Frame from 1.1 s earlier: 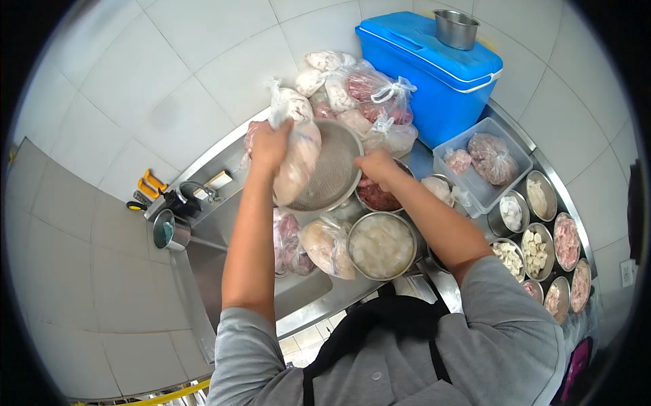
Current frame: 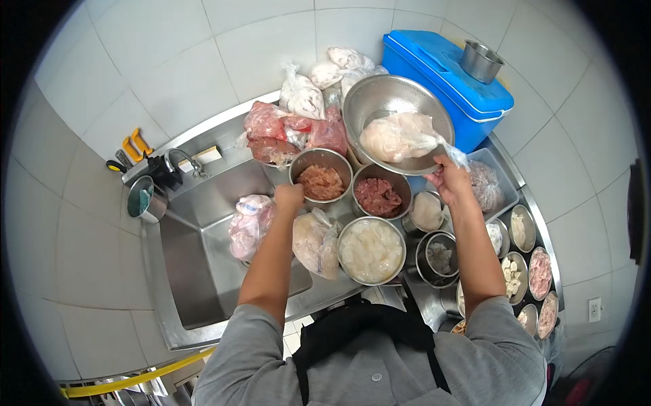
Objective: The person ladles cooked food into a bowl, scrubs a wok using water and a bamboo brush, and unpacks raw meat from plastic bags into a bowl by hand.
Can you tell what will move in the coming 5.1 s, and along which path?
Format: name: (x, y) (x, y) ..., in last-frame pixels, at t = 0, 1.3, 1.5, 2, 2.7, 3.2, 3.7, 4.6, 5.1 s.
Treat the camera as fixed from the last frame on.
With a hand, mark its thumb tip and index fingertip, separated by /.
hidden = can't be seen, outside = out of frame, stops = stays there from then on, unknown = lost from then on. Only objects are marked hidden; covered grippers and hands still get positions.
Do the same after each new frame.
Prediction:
round steel colander bowl: (397, 124) (210, 310) (182, 324) stops
knotted clear plastic chicken bag: (402, 138) (214, 313) (175, 331) (168, 324) (167, 329) (161, 326) (149, 329) (158, 327) (142, 321)
pale raw chicken pieces: (397, 139) (220, 312) (182, 327) (182, 322) (177, 338) (170, 324) (154, 322) (182, 327) (187, 330)
left hand: (299, 186)/(300, 192) (218, 357)/(210, 357) (190, 341)/(166, 342) (159, 318)/(165, 320) (155, 327)/(149, 322) (151, 354)/(147, 356) (135, 346)/(135, 334) (140, 331)/(145, 326) (133, 330)/(138, 322)
right hand: (435, 156)/(433, 155) (234, 298)/(234, 298) (200, 311)/(202, 312) (179, 307)/(179, 291) (162, 306)/(163, 300) (159, 289)/(158, 284) (139, 303)/(141, 310) (157, 312)/(159, 309) (152, 331)/(144, 308)

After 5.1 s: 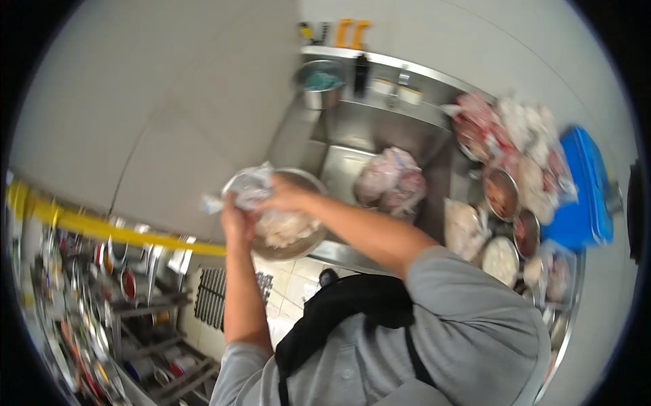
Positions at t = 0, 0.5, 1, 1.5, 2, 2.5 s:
knotted clear plastic chicken bag: (249, 189) (306, 182) (422, 349) (419, 398) hidden hidden
clear plastic bag of pale meat: (465, 228) (465, 228) (465, 228) (463, 245) (445, 229) (304, 179)
left hand: (232, 191)/(243, 186) (286, 169)/(318, 162) (468, 244)/(472, 238) (472, 231)/(479, 230) (449, 214)/(440, 213) (291, 178)/(286, 176)
right hand: (257, 206)/(260, 177) (311, 176)/(306, 167) (421, 348)/(420, 347) (417, 389)/(416, 388) (468, 234)/(478, 217) (312, 149)/(306, 138)

